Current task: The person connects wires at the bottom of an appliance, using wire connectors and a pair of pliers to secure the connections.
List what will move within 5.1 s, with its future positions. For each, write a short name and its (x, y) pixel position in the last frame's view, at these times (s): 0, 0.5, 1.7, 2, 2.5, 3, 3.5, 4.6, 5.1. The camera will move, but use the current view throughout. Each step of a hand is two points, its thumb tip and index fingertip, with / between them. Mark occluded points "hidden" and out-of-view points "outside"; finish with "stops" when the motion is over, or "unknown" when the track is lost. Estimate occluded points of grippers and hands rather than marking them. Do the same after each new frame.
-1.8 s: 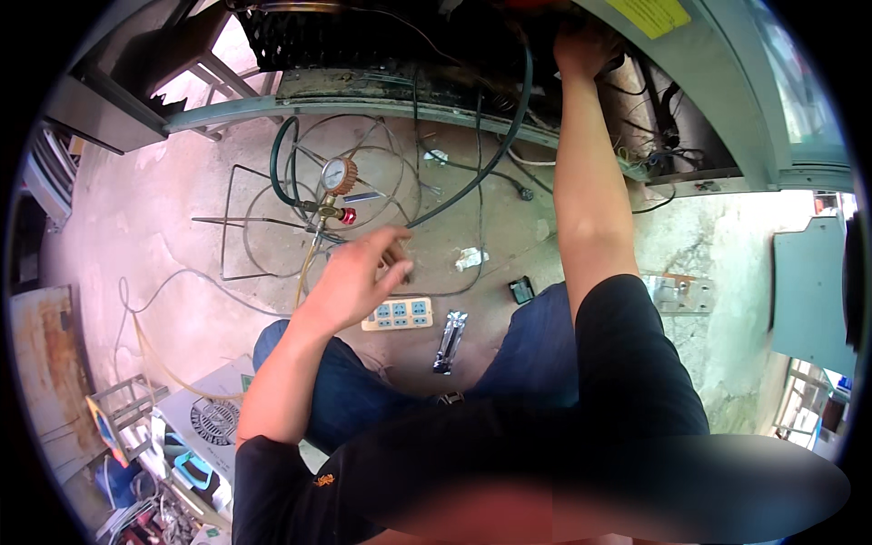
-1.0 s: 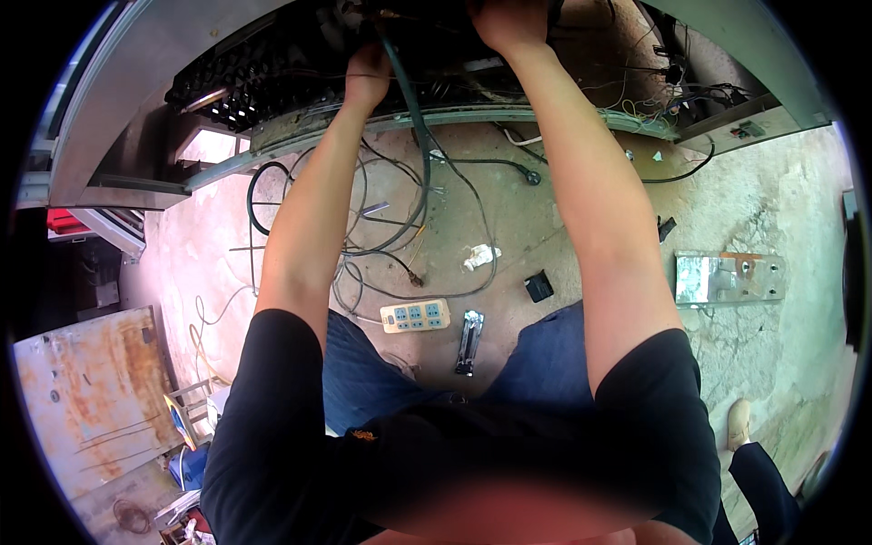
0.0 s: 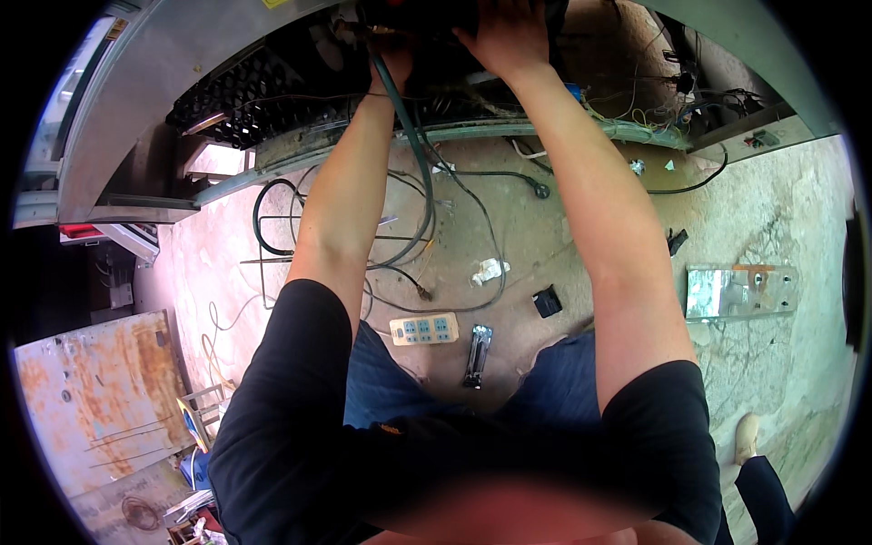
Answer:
white cable with red, yellow and blue wire ends: (529, 155) (529, 155) (529, 155) (529, 155) (529, 155) (529, 155) (580, 148) (564, 169) (558, 172)
left hand: (426, 33)/(423, 25) (425, 33)/(423, 26) (399, 196)/(410, 178) (397, 225)/(402, 200) (369, 330)/(369, 312) (393, 318)/(399, 293) (389, 321)/(397, 295) (410, 211)/(414, 190) (508, 128)/(512, 108)
right hand: (475, 27)/outside (480, 28)/outside (495, 10)/outside outside outside (532, 115)/(545, 108) (570, 144)/(567, 149) (557, 163)/(549, 157) (554, 166)/(543, 157)

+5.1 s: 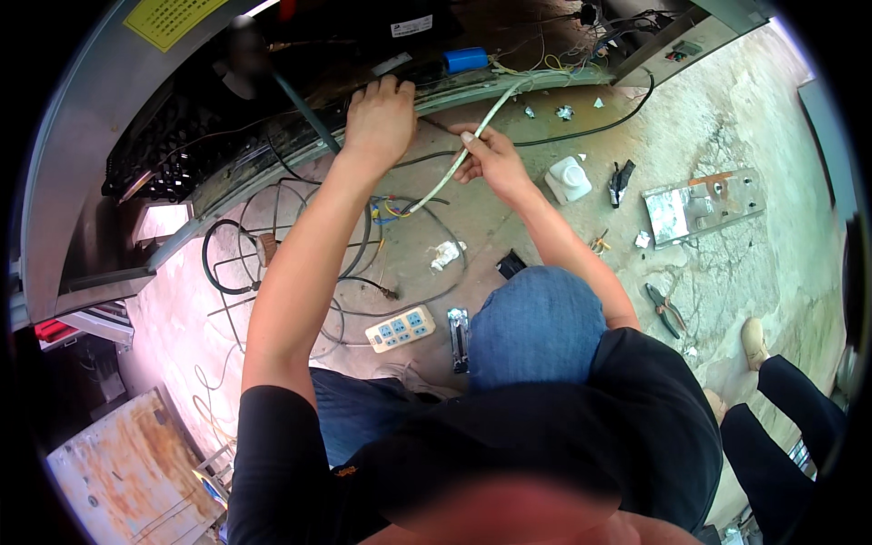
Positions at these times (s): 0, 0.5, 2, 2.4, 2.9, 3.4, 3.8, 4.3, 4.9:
white cable with red, yellow and blue wire ends: (471, 140) (453, 145) (412, 86) (390, 89) (374, 109) (365, 134) (351, 120) (343, 132) (356, 131)
yellow connector with short yellow wire: hidden hidden hidden hidden (339, 78) (370, 145) (350, 133) (340, 133) (354, 139)
left hand: (407, 113)/(407, 93) (377, 101)/(377, 94) (393, 100)/(386, 94) (403, 117)/(400, 86) (408, 173)/(415, 137) (331, 150)/(352, 134) (320, 137)/(344, 123) (313, 136)/(339, 118) (321, 137)/(348, 125)
right hand: (465, 135)/(452, 131) (452, 133)/(439, 135) (458, 79)/(423, 90) (467, 109)/(451, 120) (380, 120)/(381, 117) (395, 151)/(394, 140) (354, 122)/(357, 112) (350, 183)/(367, 174) (359, 123)/(353, 104)

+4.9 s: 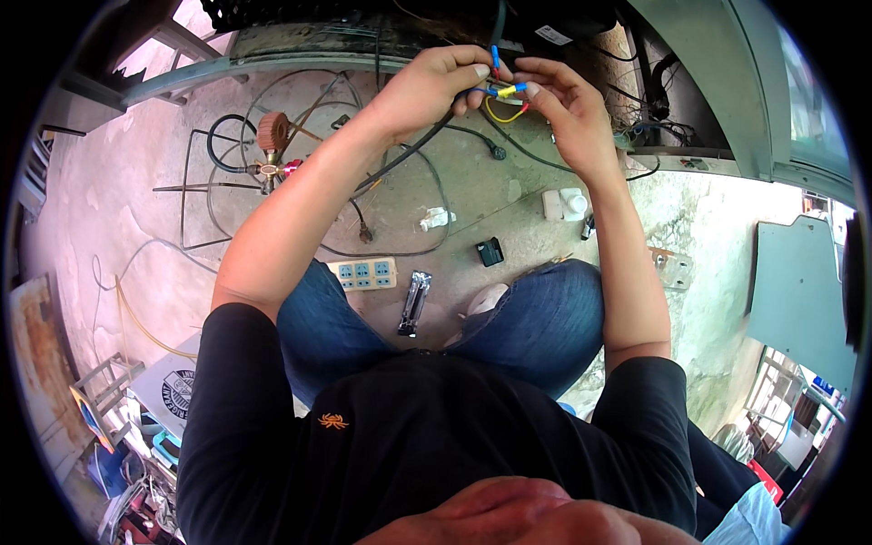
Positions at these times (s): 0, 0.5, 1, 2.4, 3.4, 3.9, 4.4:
white cable with red, yellow and blue wire ends: (501, 84) (511, 98) (519, 107) (499, 77) (504, 90) (497, 95) (495, 86)
yellow connector with short yellow wire: (507, 91) (517, 114) (525, 125) (504, 76) (515, 104) (491, 81) (503, 89)
left hand: (488, 70)/(507, 77) (503, 99)/(508, 95) (508, 105)/(516, 99) (485, 68)/(487, 59) (480, 78)/(474, 69) (470, 70)/(455, 68) (481, 76)/(474, 82)
right hand: (527, 86)/(519, 66) (514, 97)/(509, 75) (525, 87)/(528, 84) (508, 91)/(502, 85) (507, 100)/(487, 95) (526, 77)/(531, 60) (508, 89)/(501, 75)

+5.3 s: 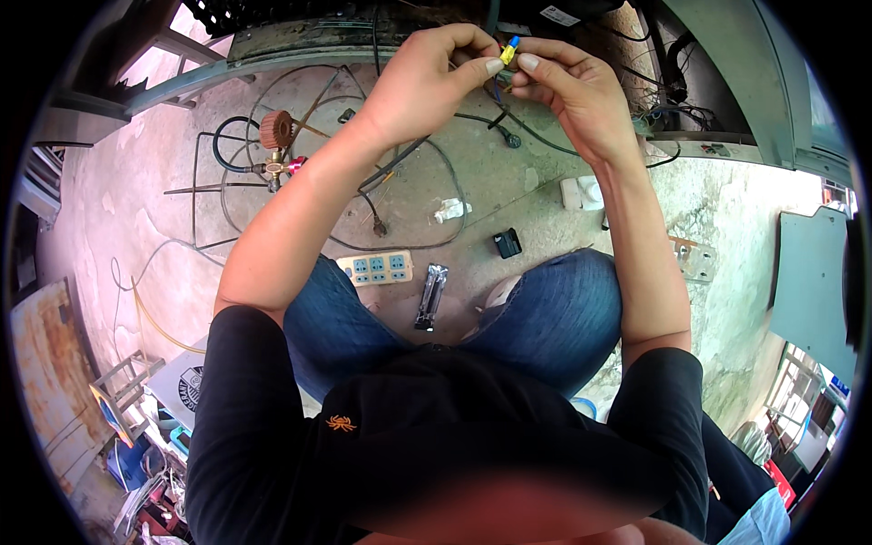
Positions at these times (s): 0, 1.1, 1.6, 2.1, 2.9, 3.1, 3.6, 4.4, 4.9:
white cable with red, yellow and blue wire ends: (501, 76) (511, 86) (507, 89) (504, 86) (507, 96) (504, 98) (519, 93) (514, 99) (511, 109)
yellow connector with short yellow wire: (507, 56) (518, 65) (510, 64) (508, 61) (509, 81) (511, 76) (516, 56) (524, 62) (521, 63)
left hand: (499, 66)/(491, 64) (509, 76)/(503, 75) (502, 61)/(512, 60) (493, 54)/(514, 48) (505, 89)/(502, 81) (507, 92)/(503, 84) (507, 64)/(526, 69) (516, 71)/(527, 68) (518, 77)/(516, 93)
right hand: (526, 58)/(512, 46) (519, 74)/(520, 71) (515, 71)/(516, 67) (520, 65)/(519, 61) (524, 58)/(515, 75) (511, 79)/(507, 80) (533, 50)/(530, 48) (541, 46)/(536, 47) (534, 49)/(527, 49)

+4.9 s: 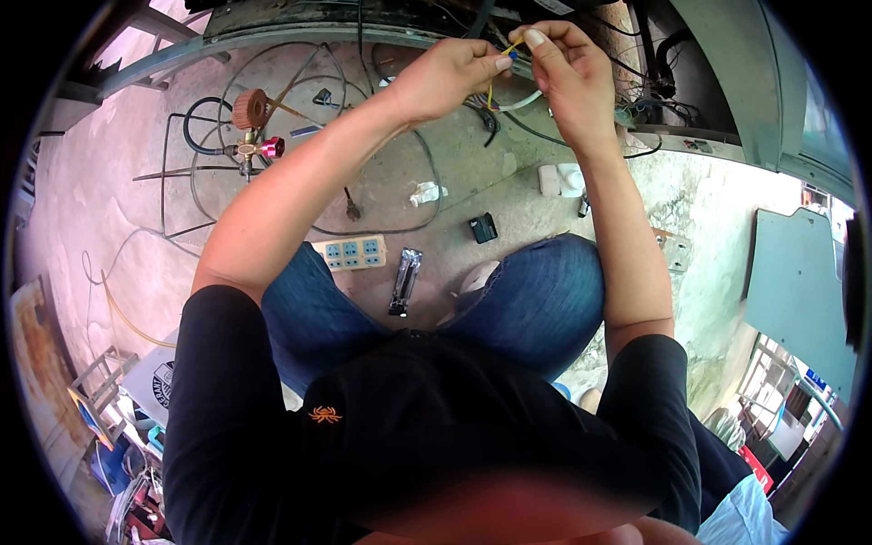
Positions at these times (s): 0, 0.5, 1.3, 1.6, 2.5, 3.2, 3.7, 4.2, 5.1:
white cable with red, yellow and blue wire ends: (499, 93) (500, 70) (499, 92) (498, 93) (507, 84) (501, 88) (510, 78) (499, 72) (479, 101)
yellow connector with short yellow wire: (514, 46) (517, 42) (477, 214) stops
left hand: (508, 60)/(504, 77) (483, 30)/(508, 40) (490, 56)/(505, 66) (506, 71)/(510, 86) (507, 94)/(501, 93) (448, 63)/(431, 60) (453, 50)/(459, 56) (476, 61)/(481, 70) (458, 108)/(462, 109)
right hand: (529, 33)/(521, 33) (561, 28)/(550, 30) (538, 102)/(531, 89) (523, 67)/(513, 67) (530, 58)/(516, 67) (551, 47)/(531, 57) (574, 39)/(544, 42) (528, 69)/(511, 74) (487, 112)/(492, 117)

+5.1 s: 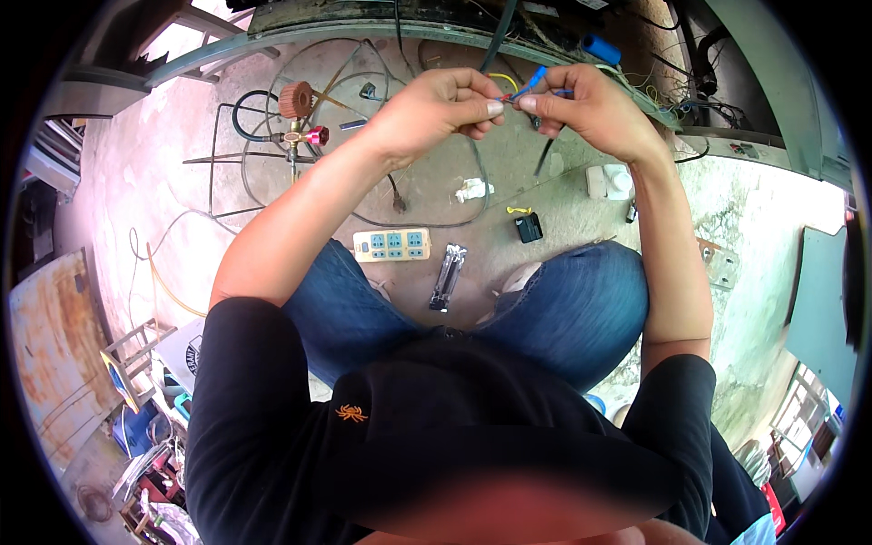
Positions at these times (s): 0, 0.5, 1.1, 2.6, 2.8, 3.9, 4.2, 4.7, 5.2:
white cable with red, yellow and blue wire ends: (515, 93) (516, 101) (531, 100) (501, 89) (493, 93) (498, 64) (531, 83) (531, 66) (536, 43)
left hand: (494, 100)/(499, 101) (492, 106)/(492, 117) (504, 104)/(509, 127) (486, 104)/(496, 92) (478, 104)/(481, 96) (479, 70)/(474, 60) (512, 107)/(518, 95) (507, 80)/(516, 69) (502, 44)/(525, 47)
right hand: (522, 103)/(529, 110) (533, 104)/(534, 108) (557, 97)/(545, 105) (520, 87)/(497, 64) (512, 97)/(503, 79) (509, 74)/(509, 71) (526, 54)/(501, 60) (556, 37)/(535, 26) (568, 23)/(542, 18)

